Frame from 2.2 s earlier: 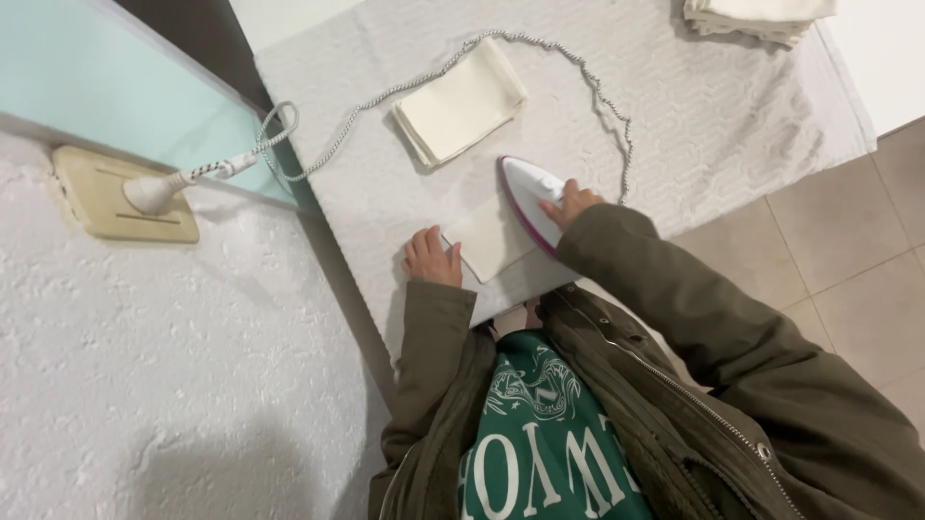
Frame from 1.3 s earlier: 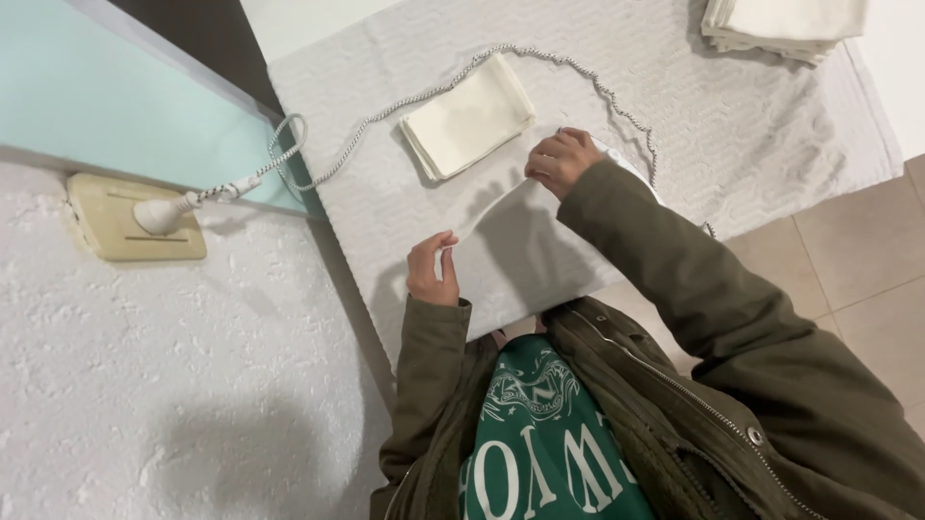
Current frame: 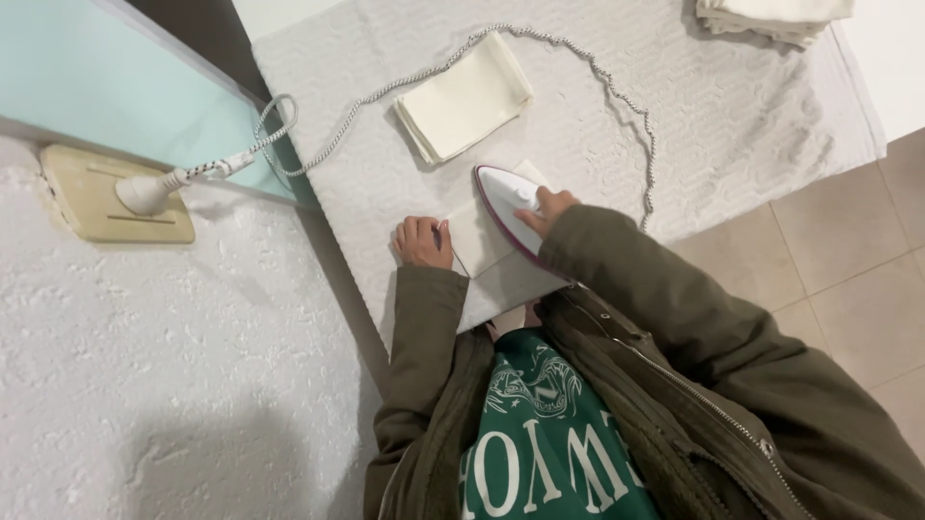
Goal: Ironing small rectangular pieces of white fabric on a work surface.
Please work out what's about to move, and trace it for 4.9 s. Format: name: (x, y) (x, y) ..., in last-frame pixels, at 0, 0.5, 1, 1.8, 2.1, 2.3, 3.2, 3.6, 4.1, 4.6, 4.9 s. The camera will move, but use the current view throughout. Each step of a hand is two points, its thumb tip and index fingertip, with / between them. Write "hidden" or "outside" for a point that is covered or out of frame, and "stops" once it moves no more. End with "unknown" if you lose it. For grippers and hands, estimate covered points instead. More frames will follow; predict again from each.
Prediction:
white and magenta iron: (515, 208) (479, 215) (466, 222) (565, 180) (606, 154) stops
white fabric rectangle: (483, 234) (521, 192) (521, 192) (500, 223) (498, 211) (492, 196) hidden hidden hidden hidden hidden
white fabric rectangle: hidden hidden hidden hidden hidden hidden outside outside (647, 23) (505, 205) (483, 200)
left hand: (446, 224)/(437, 228) (440, 223)/(432, 227) (411, 226)/(413, 222) (458, 230)/(441, 228) (480, 231)/(472, 225) (459, 208)/(449, 205) (420, 115)/(407, 106) (448, 104)/(434, 91) (545, 141)/(510, 95) (476, 216)/(470, 191) (460, 219)/(456, 205)
right hand: (518, 209)/(539, 201) (482, 227)/(507, 217) (467, 233)/(493, 221) (567, 173)/(591, 163) (524, 209)/(500, 160) (543, 182)/(528, 163) (724, 12)/outside (721, 6)/outside outside/(737, 2) (587, 156)/(554, 167) (541, 195)/(537, 168)

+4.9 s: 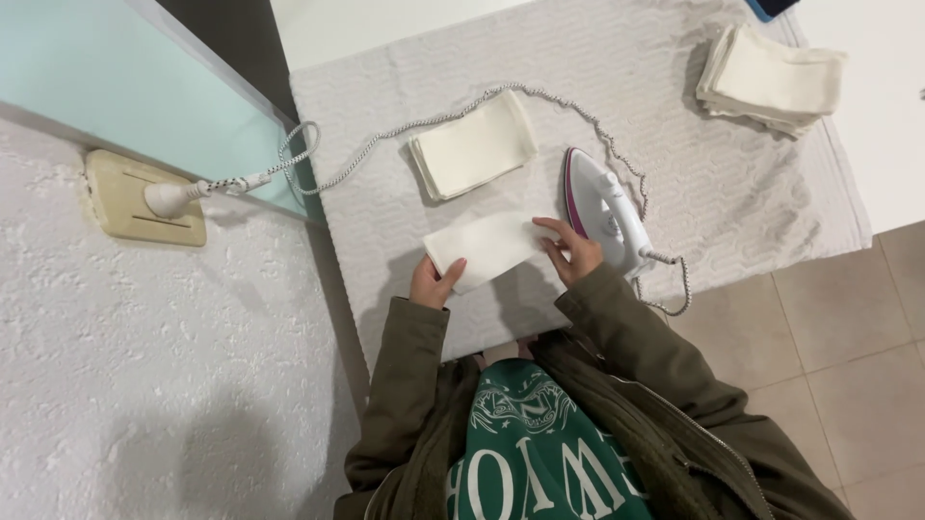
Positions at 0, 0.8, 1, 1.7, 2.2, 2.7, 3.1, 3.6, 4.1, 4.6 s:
white and magenta iron: (604, 211) (586, 235) (546, 257) (506, 251) (487, 273) (472, 263) (477, 273) (466, 263) (476, 271) (484, 271)
white fabric rectangle: (486, 246) (493, 269) (478, 271) (463, 273) (506, 243) stops
left hand: (462, 261)/(459, 247) (447, 267)/(438, 262) (447, 263)/(442, 264) (441, 264)/(440, 265) (434, 274)/(430, 270) (430, 281)/(428, 276) (423, 280)/(420, 264) (432, 277)/(410, 255) stops
right hand: (541, 246)/(539, 221) (585, 221)/(604, 231) (545, 260)/(569, 253) (503, 253)/(529, 246) (485, 281)/(510, 271) (467, 272)/(493, 266) (475, 281)/(501, 272) (464, 270)/(491, 268) (474, 277)/(501, 269) (481, 276)/(508, 271)

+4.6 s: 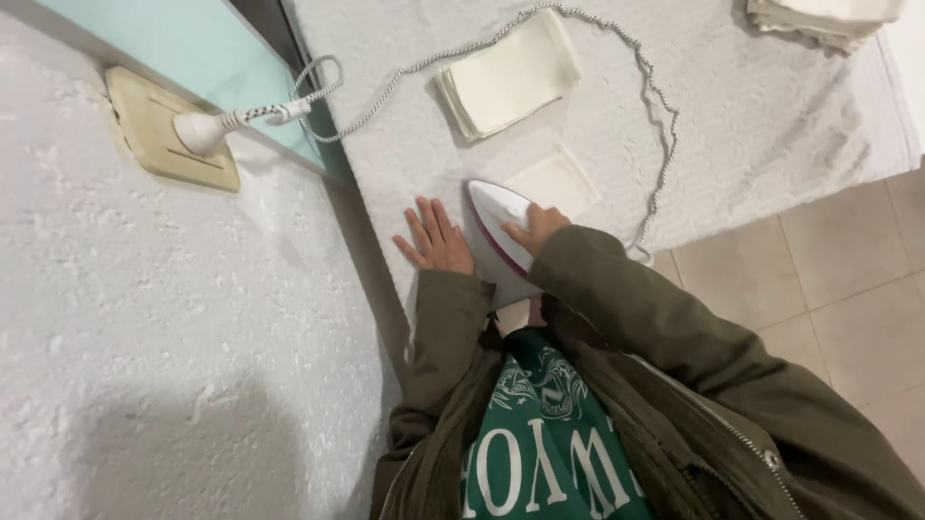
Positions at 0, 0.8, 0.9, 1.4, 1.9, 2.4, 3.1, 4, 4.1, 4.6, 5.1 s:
white and magenta iron: (503, 222) (505, 199) (513, 207) (514, 199) (518, 193) (525, 194) (538, 191) (547, 186) (541, 184) (546, 179) (556, 180)
left hand: (455, 227)/(431, 200) (462, 229)/(441, 200) (482, 236)/(470, 201) (491, 238)/(471, 202) (498, 239)/(477, 203) (498, 232)/(488, 197) stops
right hand: (503, 227)/(530, 222) (507, 201)/(537, 202) (514, 212)/(542, 207) (514, 202)/(544, 200) (516, 191)/(545, 195) (522, 191)/(550, 191) (534, 186)/(562, 187) (541, 177)/(569, 181) (537, 172)/(566, 177) (541, 164)/(567, 174) (551, 164)/(578, 172)

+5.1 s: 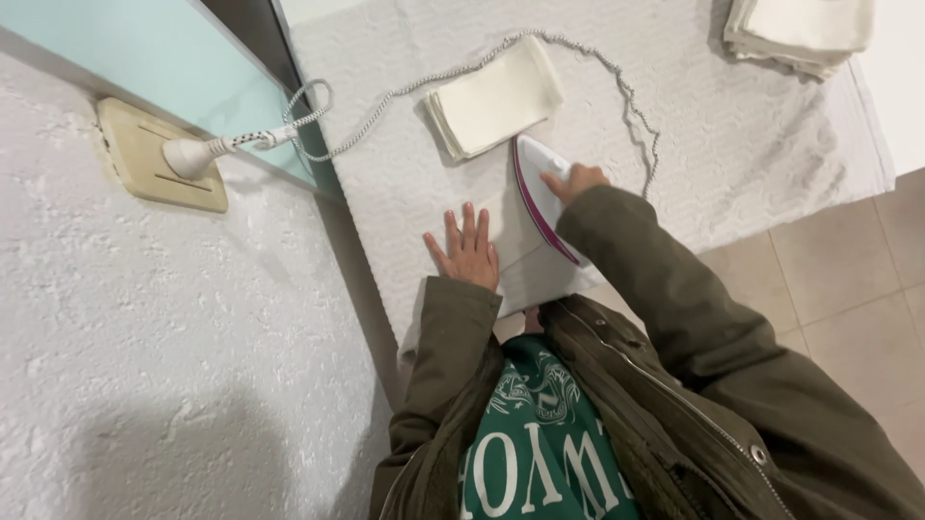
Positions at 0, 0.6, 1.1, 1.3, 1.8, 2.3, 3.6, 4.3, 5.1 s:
white and magenta iron: (548, 192) (555, 185) (576, 196) (591, 193) (541, 214) (506, 214) (481, 224) (488, 224) (498, 211)
left hand: (490, 247)/(482, 211) (487, 245)/(480, 211) (484, 245)/(477, 211) (479, 248)/(461, 214) (451, 257)/(430, 228) (456, 254)/(439, 224) (459, 259)/(442, 228) (458, 259)/(441, 227) (457, 266)/(456, 230)
right hand: (542, 178)/(569, 184) (550, 171)/(576, 182) (573, 177)/(598, 188) (592, 176)/(610, 185) (538, 204)/(561, 197) (507, 215)/(526, 213) (479, 227)/(507, 223) (487, 229)/(514, 226) (493, 210)/(523, 206)

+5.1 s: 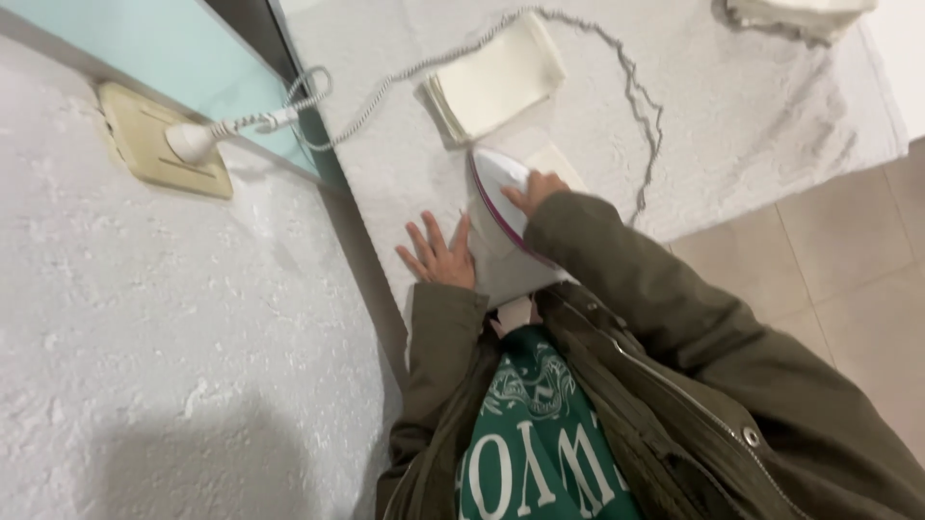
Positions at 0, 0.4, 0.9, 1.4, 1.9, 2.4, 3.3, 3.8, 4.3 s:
white and magenta iron: (506, 194) (513, 196) (529, 194) (548, 182) (588, 125) (618, 173) (632, 134) (664, 81) (664, 81)
white fabric rectangle: (532, 182) (532, 182) (532, 182) (532, 182) (525, 204) (506, 125) hidden hidden hidden
stack of white fabric pieces: (494, 78) (494, 78) (494, 78) (494, 78) (494, 78) (494, 78) (505, 91) (695, 148) outside
left hand: (465, 248)/(463, 212) (494, 228)/(473, 195) (496, 228)/(474, 195) (494, 233)/(474, 198) (476, 216)/(462, 205) (466, 137)/(454, 130) (469, 110)/(433, 111) (551, 143)/(538, 103) (861, 239)/(911, 166)
right hand: (502, 192)/(532, 188) (511, 193)/(538, 189) (524, 186)/(552, 180) (543, 170)/(572, 169) (570, 126)/(589, 81) (553, 109)/(542, 82) (616, 126)/(619, 109) (662, 215)/(671, 197) (752, 273)/(717, 247)

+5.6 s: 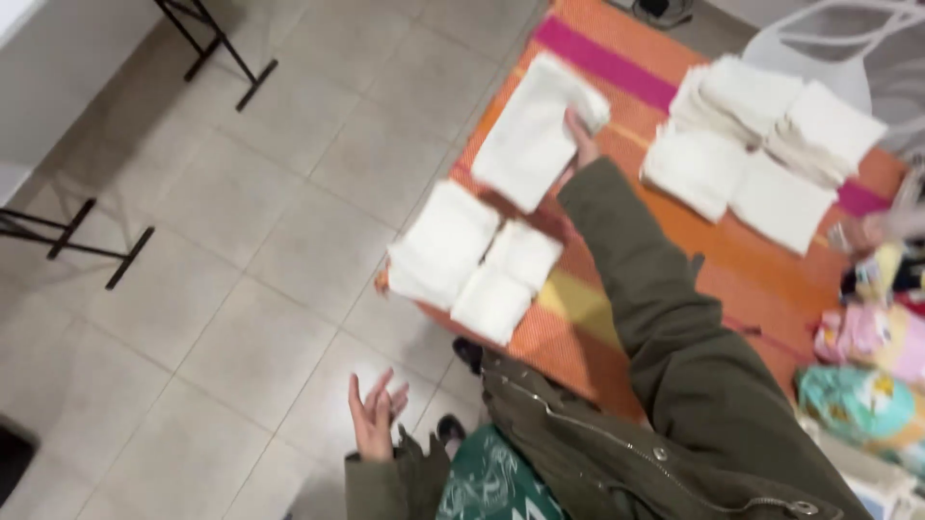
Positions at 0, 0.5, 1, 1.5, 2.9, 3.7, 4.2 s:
stack of white fabric pieces: (538, 130) (522, 163) (540, 156) hidden hidden hidden hidden
left hand: (379, 391)/(349, 370) (383, 375)/(361, 353) (377, 390)/(355, 371) (384, 432)/(371, 415) outside outside outside
right hand: (573, 103)/(556, 93) (537, 154)/(532, 147) (591, 126)/(579, 121) unknown

